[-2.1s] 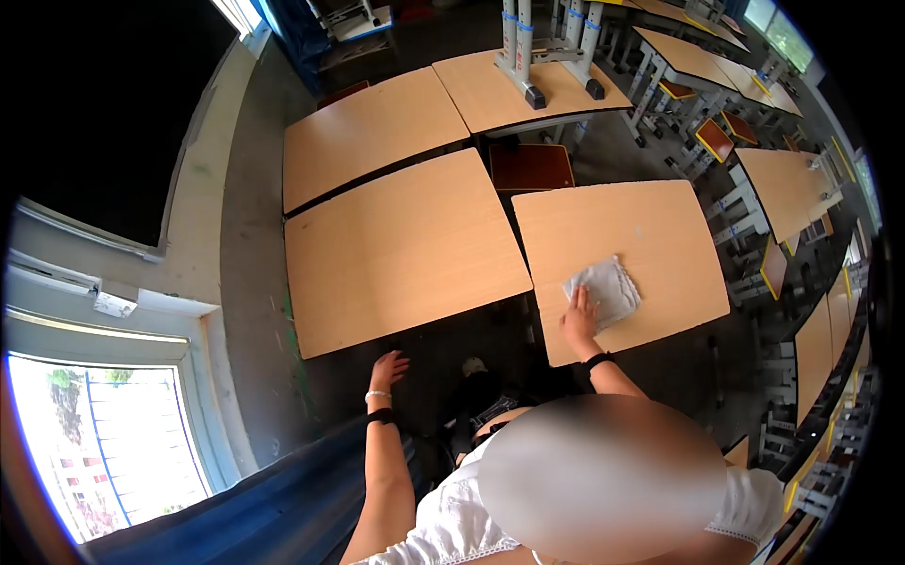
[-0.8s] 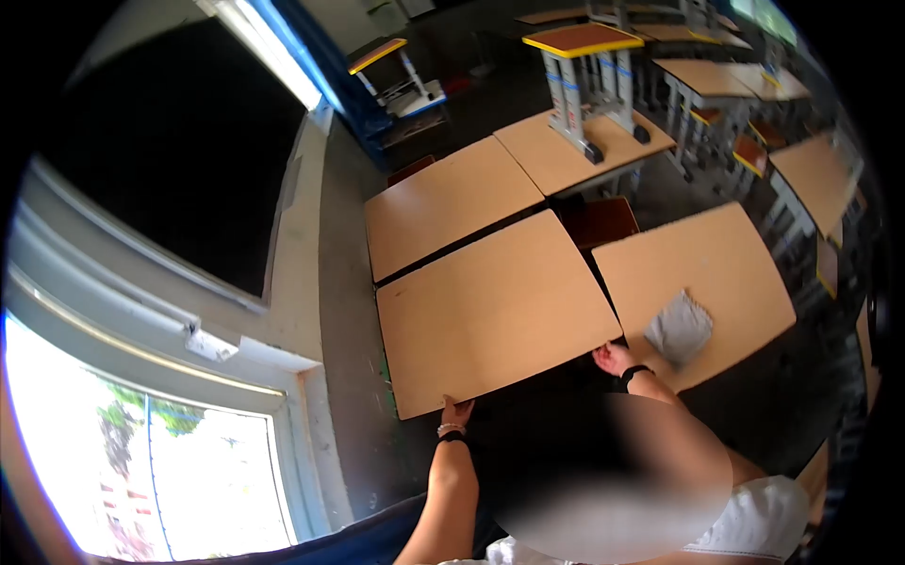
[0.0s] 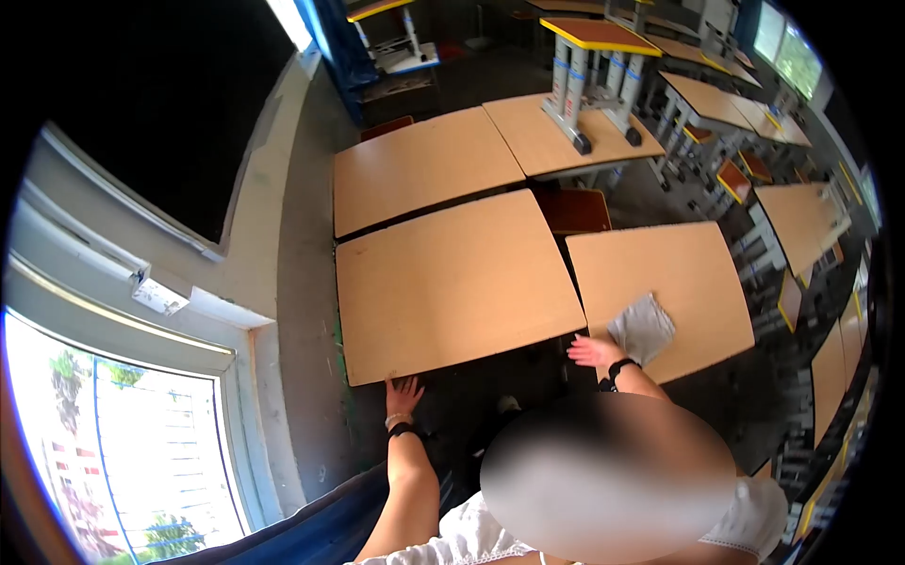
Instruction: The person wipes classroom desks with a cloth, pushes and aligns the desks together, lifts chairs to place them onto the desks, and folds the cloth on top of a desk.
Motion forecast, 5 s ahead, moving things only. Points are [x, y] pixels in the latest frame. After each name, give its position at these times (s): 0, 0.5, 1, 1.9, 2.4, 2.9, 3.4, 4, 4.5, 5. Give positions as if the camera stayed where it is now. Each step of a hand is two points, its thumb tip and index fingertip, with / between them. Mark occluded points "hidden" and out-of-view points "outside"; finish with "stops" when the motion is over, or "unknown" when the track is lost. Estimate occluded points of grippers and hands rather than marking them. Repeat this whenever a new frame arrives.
light wooden desk: [455, 285] [449, 284] [453, 289] [454, 325] [447, 321] [440, 323] [434, 329] [454, 323] [460, 336] [473, 364]
left hand: [385, 377]/[403, 377] [382, 364]/[397, 368] [381, 370]/[395, 366] [379, 415]/[393, 404] [371, 409]/[395, 414] [371, 418]/[395, 419] [357, 410]/[380, 411] [383, 408]/[400, 398] [389, 424]/[400, 417] [402, 454]/[411, 446]
right hand: [579, 334]/[572, 343] [575, 317]/[564, 320] [580, 323]/[567, 325] [587, 356]/[578, 359] [588, 359]/[590, 371] [585, 362]/[584, 375] [582, 355]/[585, 367] [580, 359]/[567, 366] [572, 372]/[567, 372] [581, 409]/[576, 407]

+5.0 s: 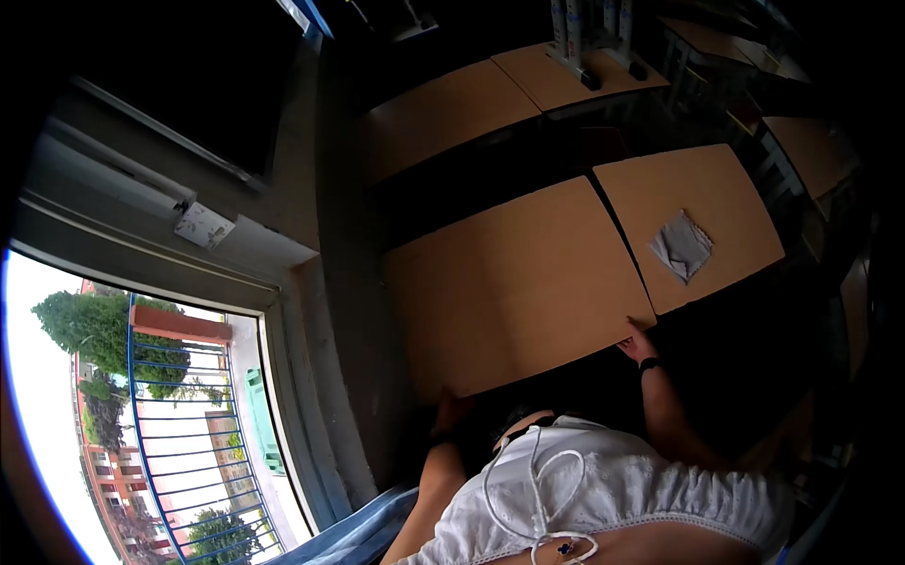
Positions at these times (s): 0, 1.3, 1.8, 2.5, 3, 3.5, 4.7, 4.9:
light wooden desk: [516, 285] [522, 307] [521, 308] [517, 291] stops
left hand: [454, 386]/[462, 379] [434, 413]/[447, 405] [442, 405]/[451, 417] [583, 326]/[570, 311] [630, 333]/[602, 298] [629, 299]/[593, 305] [650, 316]/[650, 314] [646, 317]/[645, 315]
right hand: [627, 319]/[621, 320] [635, 338]/[629, 342] [634, 335]/[627, 341] [659, 369]/[658, 379] [784, 372]/[775, 381] [784, 306]/[777, 313] [773, 239]/[762, 250] [770, 237]/[760, 249]

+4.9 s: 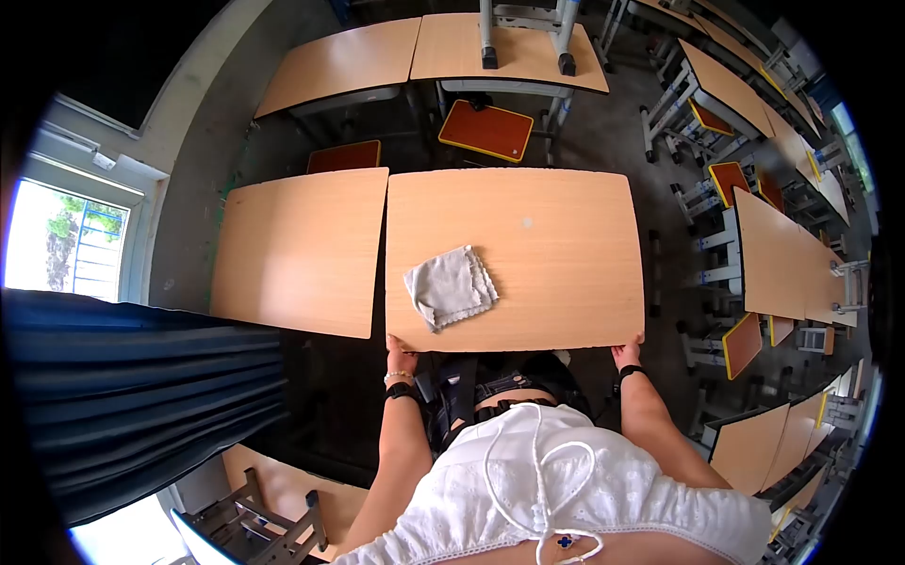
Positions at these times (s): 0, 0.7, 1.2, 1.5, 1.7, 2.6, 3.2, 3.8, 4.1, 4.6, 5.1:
light grey cloth: [451, 287] [451, 287] [451, 287] [451, 287] [451, 287] [451, 287] [451, 287] [451, 287] [451, 287] [464, 282] [600, 307]
left hand: [386, 334]/[399, 332] [395, 342]/[404, 343] [391, 334]/[403, 337] [391, 335]/[398, 340] [393, 331]/[396, 344] [395, 337]/[400, 342] [394, 332]/[400, 342] [394, 333]/[401, 341] [399, 337]/[401, 344] [486, 296]/[449, 279] [618, 335]/[606, 302]
right hand: [639, 331]/[622, 334] [638, 341]/[620, 343] [638, 340]/[620, 343] [637, 342]/[619, 344] [637, 341]/[618, 344] [639, 338]/[622, 341] [635, 345]/[621, 346] [631, 343]/[618, 345] [619, 345]/[604, 359] [651, 396]/[646, 404] [662, 431]/[660, 433]

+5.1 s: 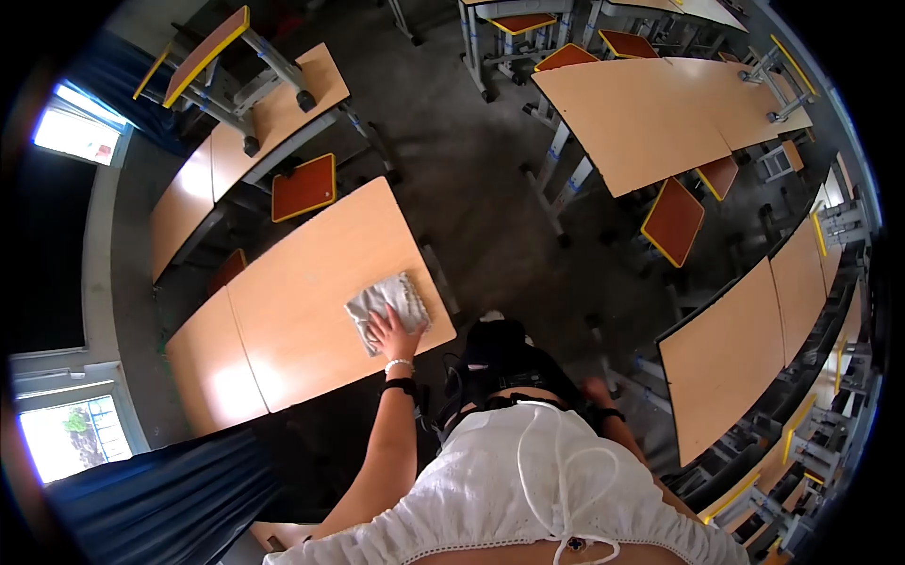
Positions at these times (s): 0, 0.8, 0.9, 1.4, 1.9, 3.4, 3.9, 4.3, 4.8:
light grey cloth: [387, 311] [360, 260] [357, 260] [339, 234] [375, 222] [280, 128] stops
red-brown stool with yellow trim: [304, 186] [304, 186] [304, 186] [304, 186] [304, 186] [304, 186] [302, 201] [333, 206] [324, 203]
left hand: [423, 326]/[386, 304] [389, 251]/[356, 246] [383, 250]/[353, 244] [358, 222]/[331, 218] [396, 200]/[365, 202] [279, 166]/[271, 174] [296, 216]/[305, 226] [322, 225]/[339, 225] [321, 233]/[329, 229]
right hand: [581, 382]/[583, 383] [558, 225]/[560, 231] [543, 196]/[545, 203] [473, 126]/[479, 130] [387, 108]/[393, 108] [329, 177]/[330, 177] [292, 180]/[308, 178] [314, 177]/[328, 183] [307, 173]/[317, 179]

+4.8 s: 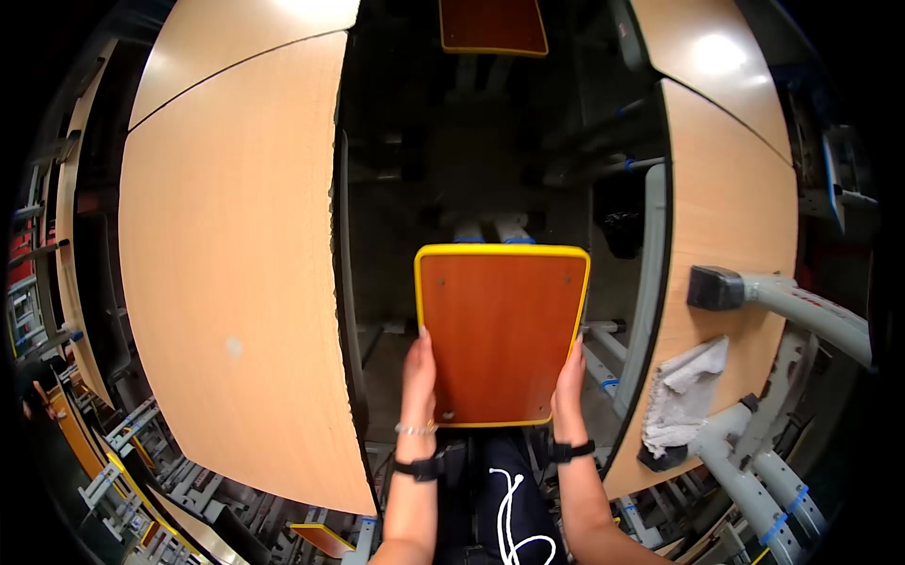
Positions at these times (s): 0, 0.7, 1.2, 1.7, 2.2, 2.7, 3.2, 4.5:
red-brown stool with yellow trim: [499, 333] [529, 527] outside outside outside outside outside outside
left hand: [422, 333]/[436, 328] outside/[434, 556] outside outside outside outside outside outside
right hand: [581, 339]/[562, 334] [617, 532]/[597, 518] outside/[625, 559] outside/[624, 553] outside/[621, 553] outside outside outside

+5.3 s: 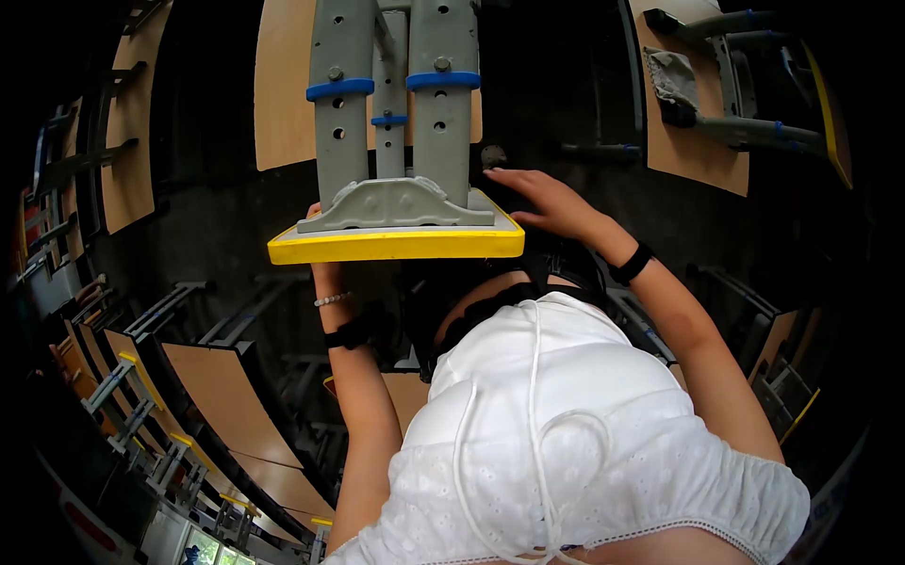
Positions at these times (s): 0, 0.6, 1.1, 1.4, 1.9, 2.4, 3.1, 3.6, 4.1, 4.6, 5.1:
red-brown stool with yellow trim: [397, 243] [363, 33] hidden hidden hidden hidden outside outside hidden hidden hidden
left hand: [336, 225]/[334, 215] [162, 83]/[224, 79] unknown
right hand: [514, 209]/[495, 177] [551, 81]/[544, 57] unknown

